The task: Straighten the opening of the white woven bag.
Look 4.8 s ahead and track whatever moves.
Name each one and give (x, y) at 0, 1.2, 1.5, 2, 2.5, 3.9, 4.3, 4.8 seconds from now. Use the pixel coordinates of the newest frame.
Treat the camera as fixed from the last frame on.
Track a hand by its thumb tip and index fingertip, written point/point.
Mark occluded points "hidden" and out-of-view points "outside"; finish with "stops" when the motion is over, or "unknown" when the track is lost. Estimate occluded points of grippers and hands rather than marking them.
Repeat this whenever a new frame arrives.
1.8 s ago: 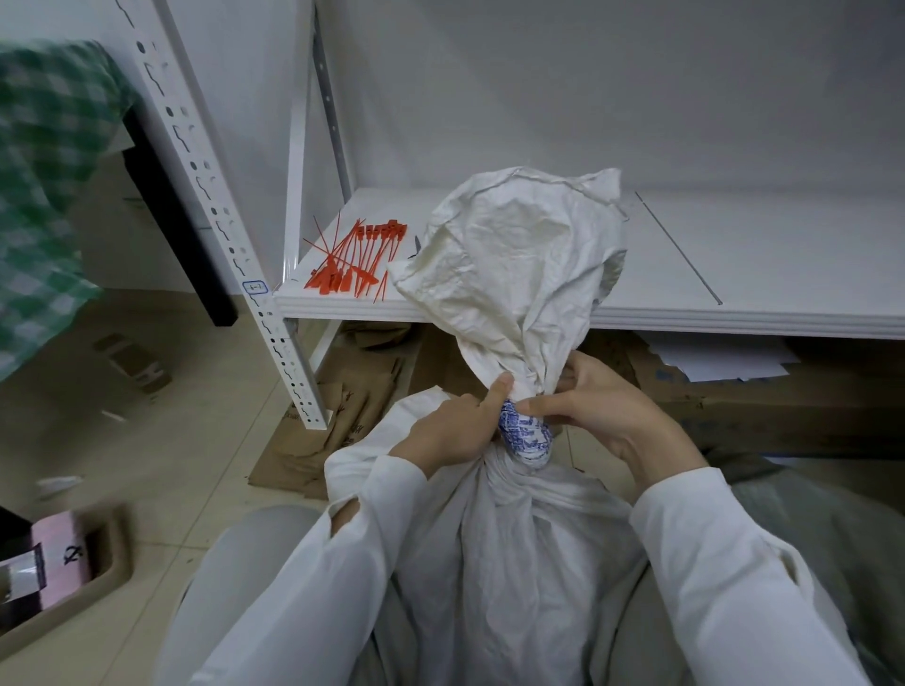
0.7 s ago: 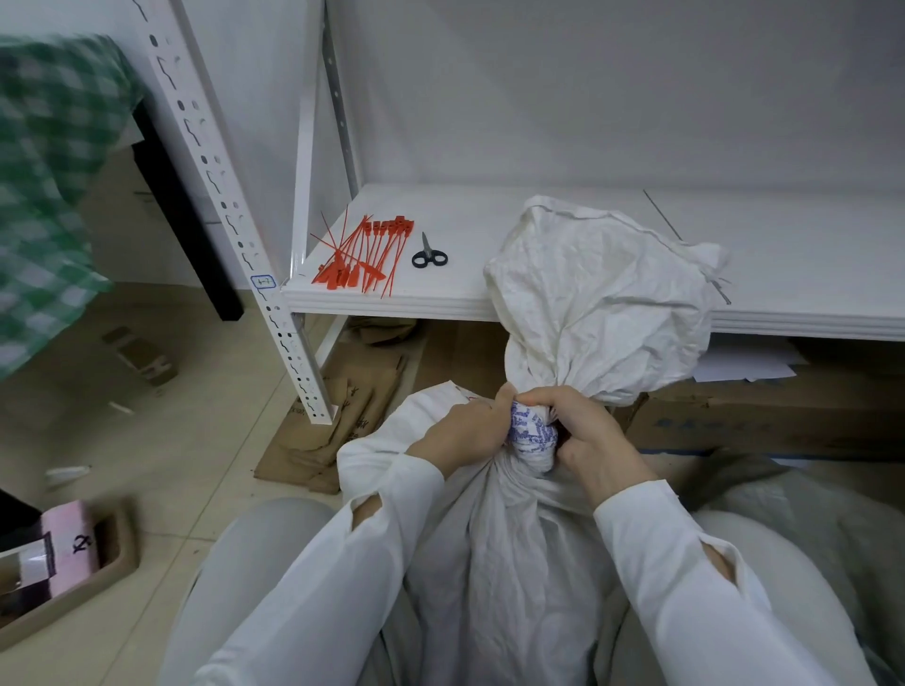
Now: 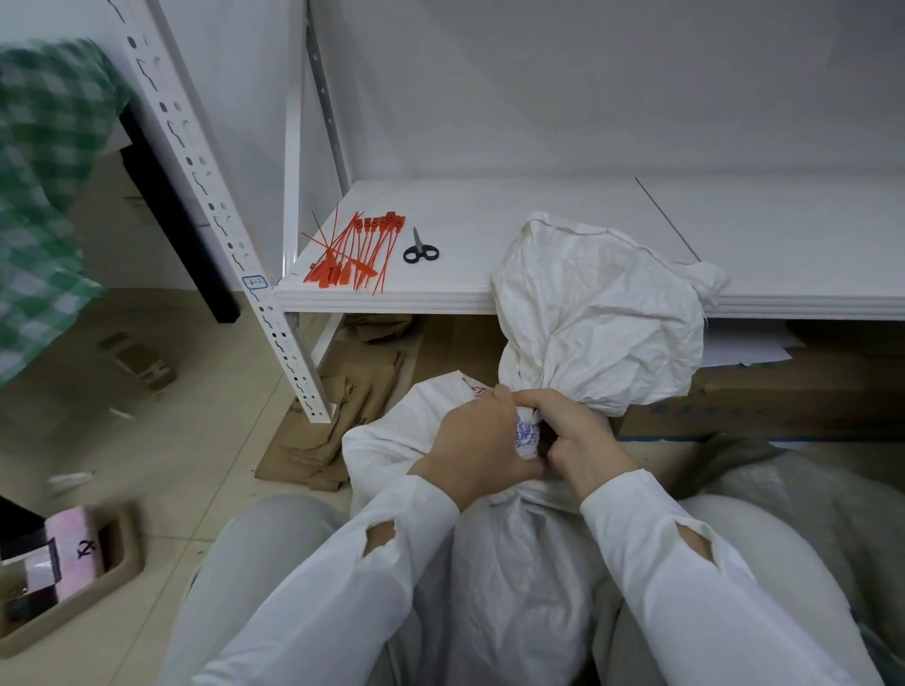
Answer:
white woven bag: (523, 460) (500, 449) (506, 448) (521, 457) (522, 458) (535, 430) (540, 417) (542, 414)
left hand: (549, 451)/(512, 401) (498, 412)/(472, 409) (520, 411)/(511, 410) (550, 440)/(509, 415) (512, 406)/(498, 399) (524, 470)/(524, 402) (535, 432)/(514, 409) (555, 420)/(510, 423)
right hand: (497, 407)/(498, 409) (490, 382)/(497, 373) (497, 372)/(503, 374) (510, 372)/(543, 385) (510, 375)/(524, 391) (537, 373)/(550, 357) (537, 362)/(555, 339) (560, 339)/(576, 337)

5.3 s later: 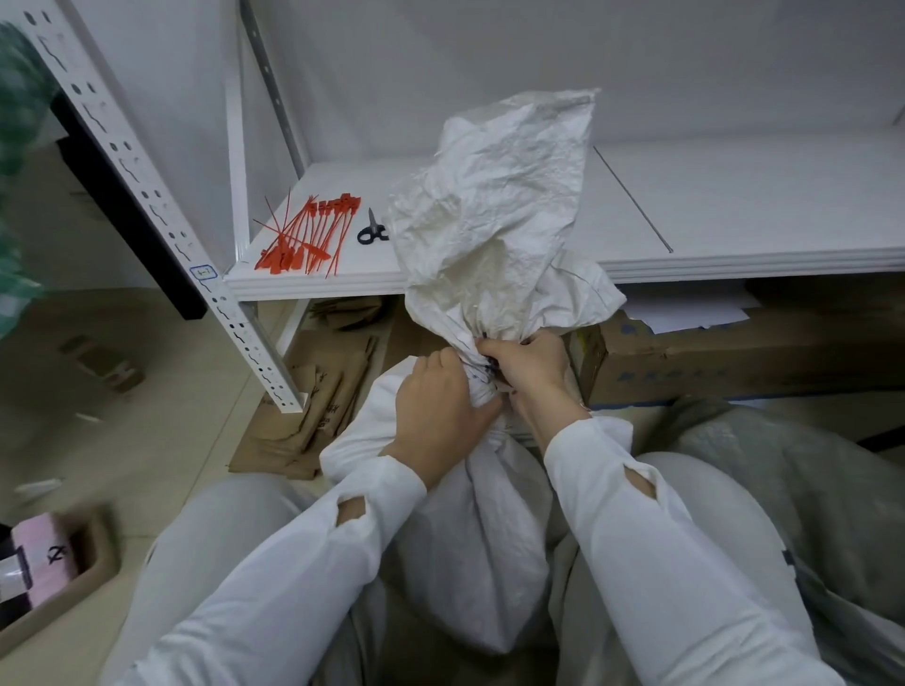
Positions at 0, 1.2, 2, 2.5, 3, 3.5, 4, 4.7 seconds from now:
white woven bag: (481, 396) (445, 415) (465, 417) (469, 416) (452, 430) (467, 434) (465, 433) (462, 425)
left hand: (505, 387)/(458, 368) (453, 287)/(446, 310) (438, 328)/(449, 325) (445, 313)/(443, 336) (468, 313)/(457, 324) (436, 329)/(437, 333) (458, 314)/(461, 324) (420, 299)/(423, 314)
right hand: (467, 341)/(486, 337) (439, 338)/(441, 272) (444, 354)/(449, 325) (444, 341)/(470, 321) (439, 363)/(450, 354) (436, 357)/(502, 300) (446, 345)/(474, 284) (439, 317)/(475, 301)

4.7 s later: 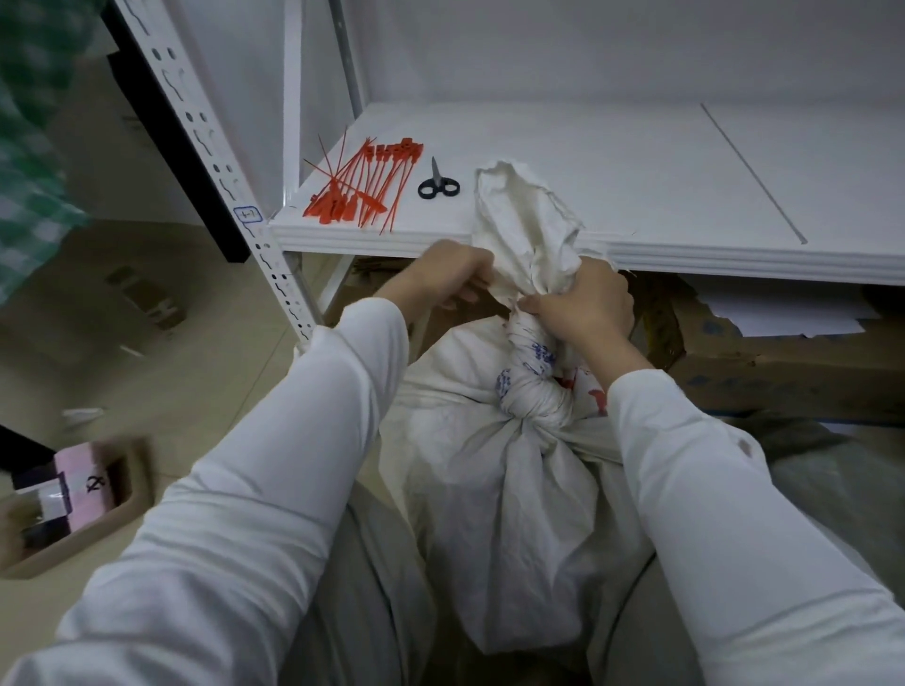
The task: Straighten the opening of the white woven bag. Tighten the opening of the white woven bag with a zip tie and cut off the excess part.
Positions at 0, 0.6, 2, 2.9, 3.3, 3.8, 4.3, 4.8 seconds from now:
white woven bag: (523, 424) (517, 418) (520, 414) (521, 429) (525, 435) (524, 441) (528, 443) (532, 438)
red zip tie: hidden (402, 177) (433, 164) (648, 168) (686, 295) (674, 238) (693, 268) (661, 281)
left hand: (492, 271)/(492, 289) (408, 226)/(388, 203) (426, 188)/(428, 193) (492, 270)/(498, 276) (527, 315)/(525, 326) (531, 327)/(522, 335) (518, 347)/(512, 328) (554, 358)/(529, 333)
right hand: (512, 295)/(554, 280) (511, 300)/(556, 287) (503, 302)/(547, 290) (524, 303)/(560, 287) (521, 309)/(542, 286) (554, 277)/(544, 306) (588, 279)/(558, 307) (598, 276)/(549, 297)

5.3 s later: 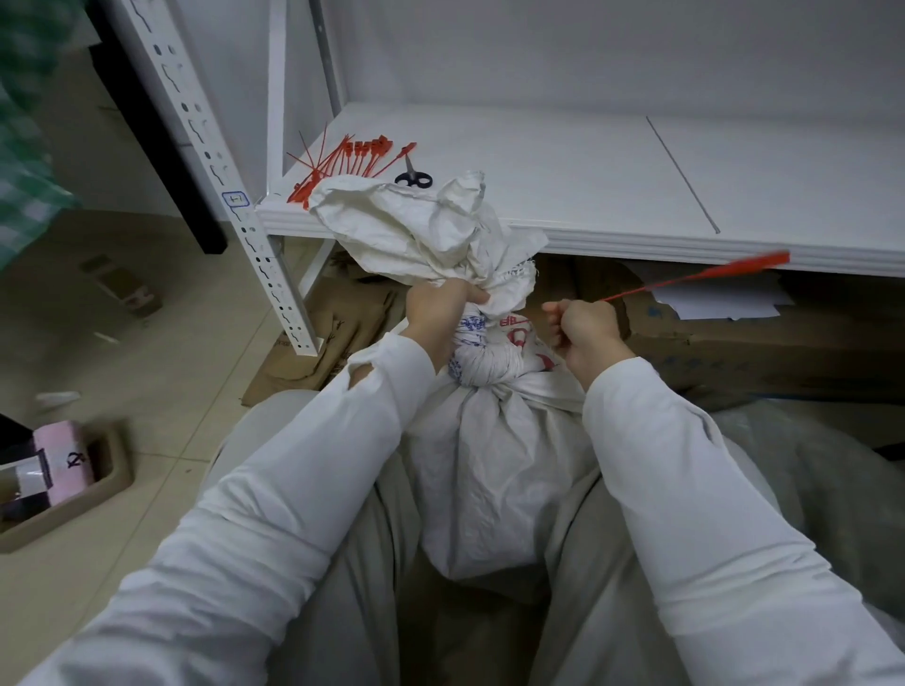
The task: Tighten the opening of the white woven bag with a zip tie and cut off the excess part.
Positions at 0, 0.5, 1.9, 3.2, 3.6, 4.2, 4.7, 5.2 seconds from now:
red zip tie: (658, 286) (584, 287) (556, 294) (511, 314) (491, 319) (494, 322) (483, 332) (486, 331)
left hand: (488, 302)/(469, 292) (493, 295)/(482, 284) (496, 287)/(470, 282) (499, 284)/(486, 278) (502, 278)/(480, 289) (493, 281)/(477, 286) (438, 330)/(424, 335) (421, 347)/(412, 346)
right hand: (561, 315)/(540, 313) (494, 326)/(496, 314) (531, 309)/(523, 311) (510, 312)/(513, 324) (458, 348)/(493, 313) (476, 343)/(511, 303) stops

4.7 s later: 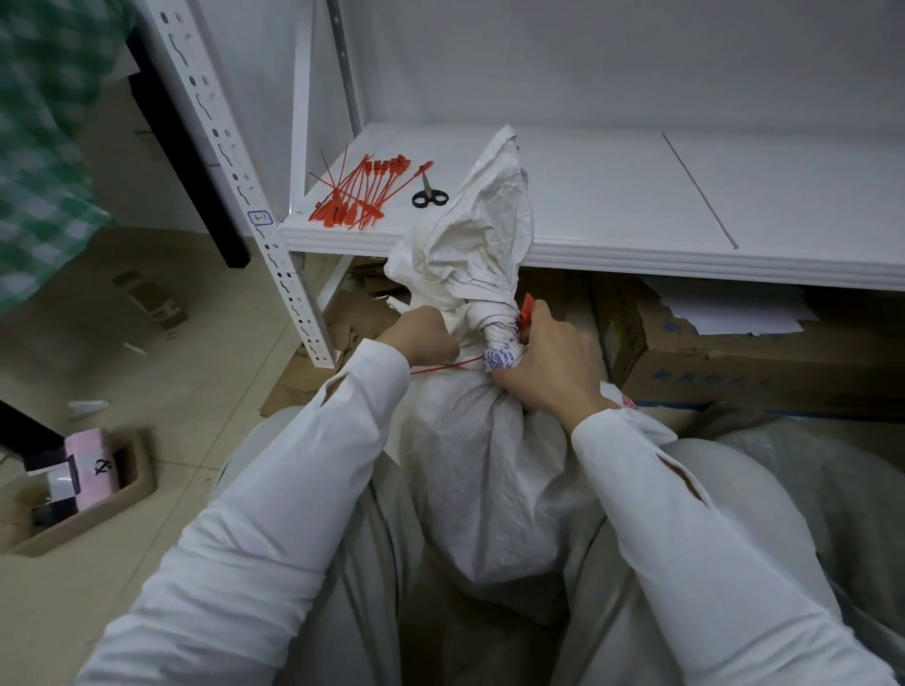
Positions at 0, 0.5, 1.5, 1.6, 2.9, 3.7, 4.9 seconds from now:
red zip tie: (498, 348) (501, 347) (512, 327) (512, 326) (490, 334) (515, 324) (515, 320)
left hand: (453, 345)/(440, 350) (437, 362)/(428, 361) (458, 293)/(483, 325) (456, 296)/(484, 323) (500, 281)/(480, 296) (484, 294)/(486, 296) (502, 280)/(500, 298)
right hand: (489, 358)/(526, 323) (487, 358)/(523, 326) (477, 359)/(518, 323) (475, 357)/(516, 320) (476, 363)/(497, 329) (500, 312)/(500, 339) (507, 297)/(514, 325)

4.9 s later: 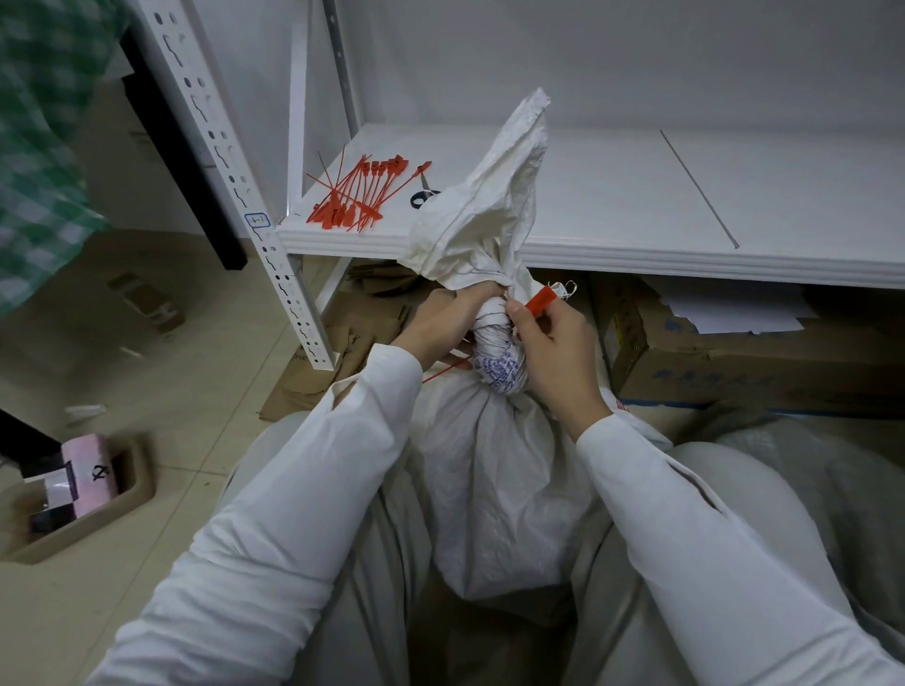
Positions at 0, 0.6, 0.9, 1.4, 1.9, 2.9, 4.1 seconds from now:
red zip tie: (518, 322) (496, 336) (489, 338) (500, 336) (523, 304) (526, 314) (522, 322)
left hand: (504, 282)/(502, 300) (494, 284)/(491, 296) (494, 294)/(495, 307) (500, 294)/(502, 303) (484, 306)/(490, 320) (515, 327)/(515, 315) (518, 344)/(511, 354)
right hand: (509, 299)/(516, 328) (489, 317)/(506, 321) (463, 374)/(498, 317) (463, 345)/(518, 308) (488, 321)/(537, 318) (491, 334)/(517, 336) (511, 366)/(494, 340)

